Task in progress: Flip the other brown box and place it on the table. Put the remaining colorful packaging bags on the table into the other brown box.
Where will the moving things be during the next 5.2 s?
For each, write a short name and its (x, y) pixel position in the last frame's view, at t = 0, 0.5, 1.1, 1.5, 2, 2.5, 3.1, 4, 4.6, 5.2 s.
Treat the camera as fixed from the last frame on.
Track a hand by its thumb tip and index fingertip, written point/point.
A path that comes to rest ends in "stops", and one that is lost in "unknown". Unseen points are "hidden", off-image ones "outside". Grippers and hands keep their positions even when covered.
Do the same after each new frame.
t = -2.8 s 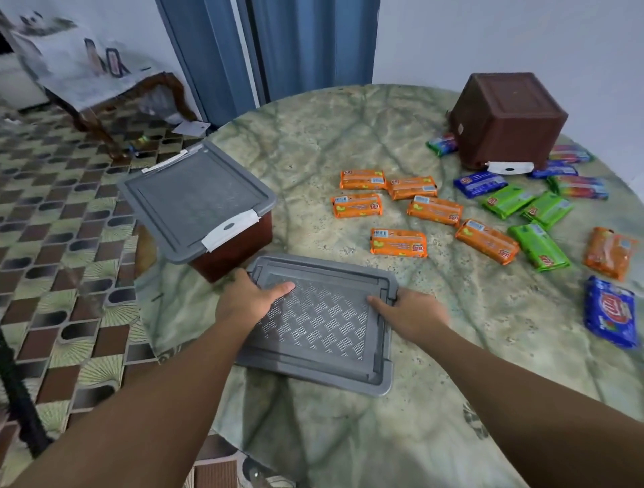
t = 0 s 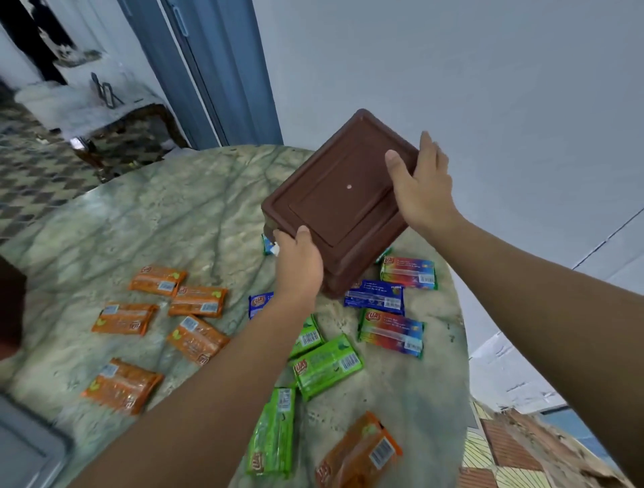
open brown plastic box: (342, 199) (131, 329) outside outside outside outside stops
blue packet: outside outside outside outside outside outside outside (63, 479) outside outside
orange packet: (357, 455) (357, 455) (357, 455) (357, 455) (357, 455) (356, 474) (351, 463) outside outside outside
left hand: (296, 222)/(282, 219) (140, 333)/(130, 284) outside outside outside outside outside outside/(49, 452) outside/(133, 482) outside
right hand: (393, 152)/(426, 134) (318, 246)/(290, 266) (205, 388)/(185, 404) (180, 460)/(166, 426) (222, 478)/(216, 437) (372, 476)/(346, 423) outside/(368, 438) outside/(119, 457) outside/(186, 473) outside

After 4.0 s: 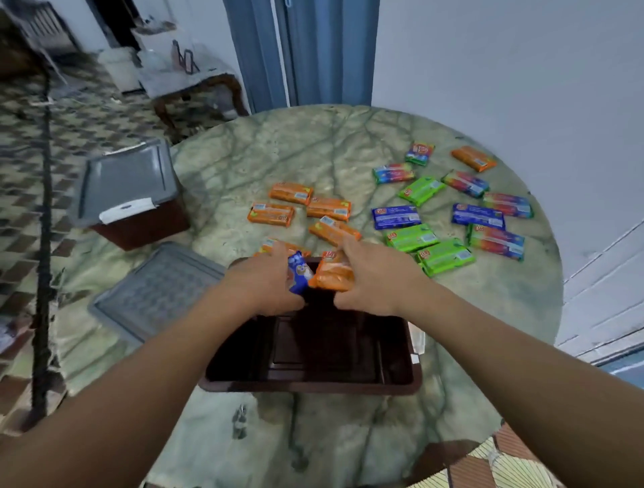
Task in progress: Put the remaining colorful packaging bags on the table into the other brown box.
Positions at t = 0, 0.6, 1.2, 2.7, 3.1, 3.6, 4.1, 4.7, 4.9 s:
open brown plastic box: (314, 337) (314, 337) (314, 337) (346, 361) (353, 360) (353, 360) (353, 360) (356, 368) (358, 365)
blue packet: (296, 273) (313, 325) (332, 343) (316, 338) (330, 336) (332, 335) (332, 336) (329, 329) (329, 329)
orange packet: (333, 272) (342, 320) (366, 341) (364, 338) (363, 339) (371, 336) (363, 338) (376, 335) (376, 335)
left hand: (304, 303)/(282, 257) (314, 351)/(309, 306) (331, 373)/(329, 320) (296, 295)/(312, 288) (320, 346)/(325, 333) (317, 338)/(324, 330) (317, 338)/(324, 330) (336, 309)/(327, 269) (330, 300)/(326, 290)
right hand: (335, 299)/(345, 255) (350, 341)/(350, 303) (381, 364)/(376, 320) (376, 371)/(371, 322) (375, 369)/(370, 323) (371, 322)/(373, 329) (362, 361)/(360, 320) (360, 310)/(364, 271) (373, 301)/(370, 275)

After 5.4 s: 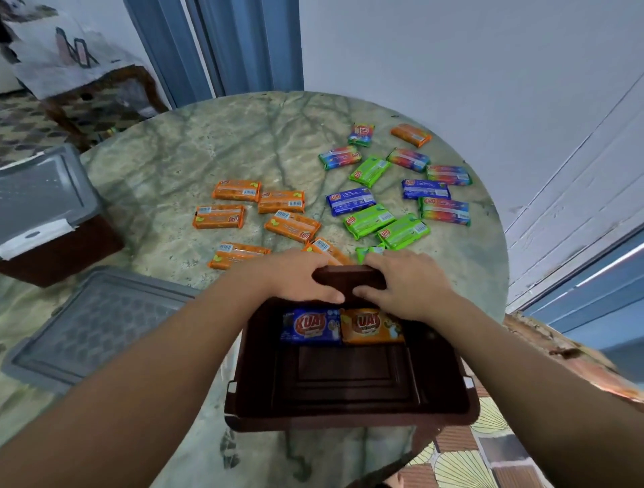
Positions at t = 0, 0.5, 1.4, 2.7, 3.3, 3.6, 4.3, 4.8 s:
orange packet: (328, 251) (339, 258) (331, 225) (324, 352) (328, 365) (331, 373) (317, 374) (324, 366)
green packet: (368, 254) (367, 256) (360, 218) (361, 348) stops
left hand: (345, 294)/(329, 287) (314, 250)/(344, 241) (335, 247)/(320, 211) (312, 338)/(324, 328) (321, 387)/(324, 338) (324, 395)/(322, 350) (301, 358)/(301, 331) (302, 381)/(314, 331)
right hand: (355, 287)/(366, 274) (360, 259)/(385, 257) (353, 242)/(385, 207) (365, 374)/(356, 317) (366, 374)/(363, 322) (365, 370)/(361, 319) (366, 373)/(361, 319) (366, 376)/(362, 321)

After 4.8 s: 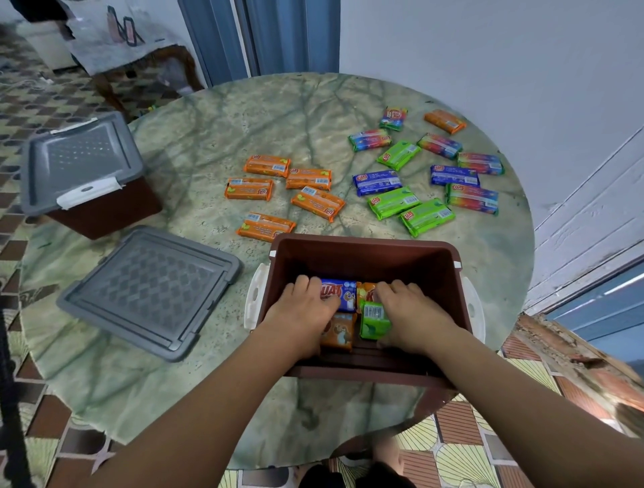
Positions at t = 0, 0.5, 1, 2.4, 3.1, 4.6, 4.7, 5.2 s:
open brown plastic box: (364, 308) (364, 308) (364, 308) (364, 308) (366, 312) (332, 289) stops
orange packet: (338, 331) (340, 332) (341, 331) (341, 332) (300, 323) stops
green packet: (374, 321) (372, 299) (386, 315) (378, 336) (367, 319) stops
orange packet: (266, 226) (266, 226) (266, 226) (266, 226) (266, 226) (266, 226) (277, 223) (279, 226)
left hand: (316, 342)/(331, 299) (336, 340)/(343, 300) (336, 344)/(343, 300) (334, 346)/(344, 302) (334, 253)/(319, 244) (275, 225)/(276, 209) (267, 233)/(275, 208) (278, 245)/(274, 218)
right hand: (377, 346)/(378, 295) (365, 317)/(367, 293) (376, 292)/(366, 295) (384, 357)/(369, 303) (383, 263)/(380, 240) (315, 213)/(320, 203) (315, 215)/(318, 196) (316, 223)/(319, 181)

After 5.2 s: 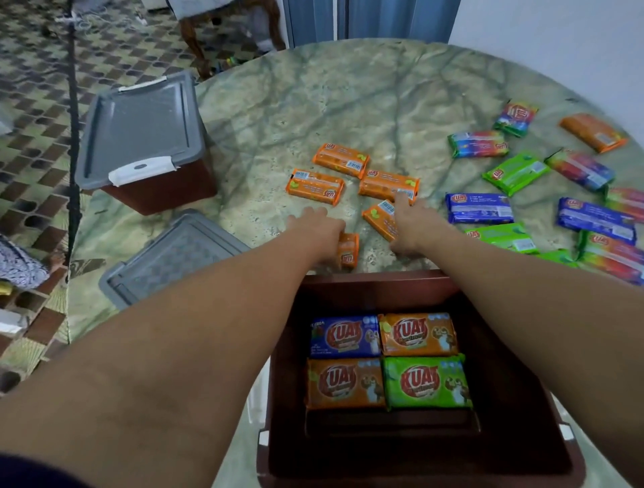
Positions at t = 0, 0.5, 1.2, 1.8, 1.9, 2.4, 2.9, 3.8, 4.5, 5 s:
orange packet: (344, 251) (363, 205) (370, 357) (370, 352) (368, 351) (370, 353) (370, 350) (353, 354) (354, 336) (356, 342)
orange packet: (382, 218) (389, 195) (412, 339) (412, 337) (411, 338) (411, 341) (409, 342) (414, 337) (415, 339) (418, 349)
left hand: (337, 268)/(338, 232) (370, 230)/(346, 193) (357, 361)/(359, 320) (365, 329)/(370, 301) (359, 332)/(369, 302) (371, 352)/(366, 329) (367, 337)/(383, 305) (367, 357)/(346, 345) (357, 354)/(352, 325) (344, 342)/(343, 326)
right hand: (388, 248)/(402, 195) (374, 232)/(403, 184) (421, 372)/(408, 316) (414, 368)/(404, 311) (411, 369)/(407, 314) (413, 374)/(406, 322) (417, 370)/(406, 328) (417, 347)/(402, 323) (413, 318)/(408, 317) (418, 339)/(418, 327)

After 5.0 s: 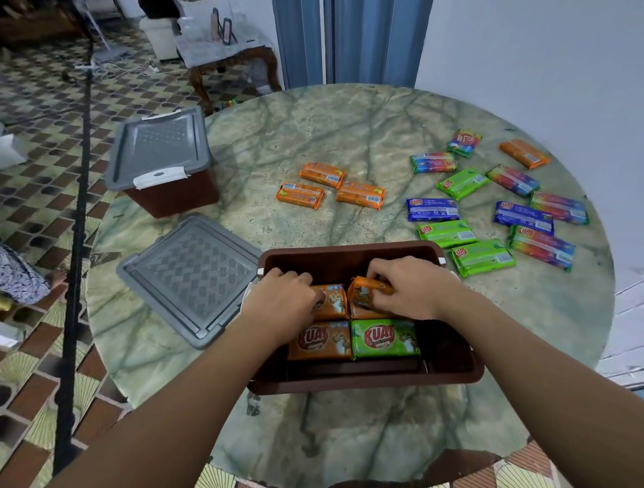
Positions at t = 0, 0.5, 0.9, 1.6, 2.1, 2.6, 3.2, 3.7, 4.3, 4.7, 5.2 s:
open brown plastic box: (360, 318) (360, 318) (360, 318) (360, 318) (360, 318) (359, 321) (359, 278) (357, 269) stops
orange packet: (327, 302) (329, 301) (329, 301) (329, 302) (329, 301) (320, 260) stops
orange packet: (368, 293) (373, 295) (371, 299) (370, 302) (363, 300) (374, 258) stops
orange packet: (300, 195) (300, 195) (300, 195) (300, 195) (300, 195) (300, 195) (300, 195) (300, 195) (316, 195) (308, 203) (315, 195)
orange packet: (360, 194) (360, 194) (360, 194) (360, 194) (360, 194) (360, 194) (360, 194) (360, 194) (349, 190) (352, 200) (345, 188)
left hand: (317, 302)/(318, 292) (322, 306)/(327, 288) (315, 305)/(332, 288) (313, 301)/(335, 288) (320, 307)/(334, 293) (320, 261)/(309, 247) (321, 224)/(315, 213) (324, 222)/(316, 205) (318, 188)/(312, 193) (296, 209)/(306, 184) (316, 208)/(306, 181)
right hand: (373, 294)/(373, 286) (376, 292)/(391, 273) (377, 306)/(371, 263) (370, 320)/(377, 279) (359, 315)/(367, 282) (373, 274)/(371, 240) (374, 228)/(374, 215) (374, 224)/(374, 209) (346, 184)/(355, 194) (351, 213)/(357, 184) (340, 198)/(356, 173)

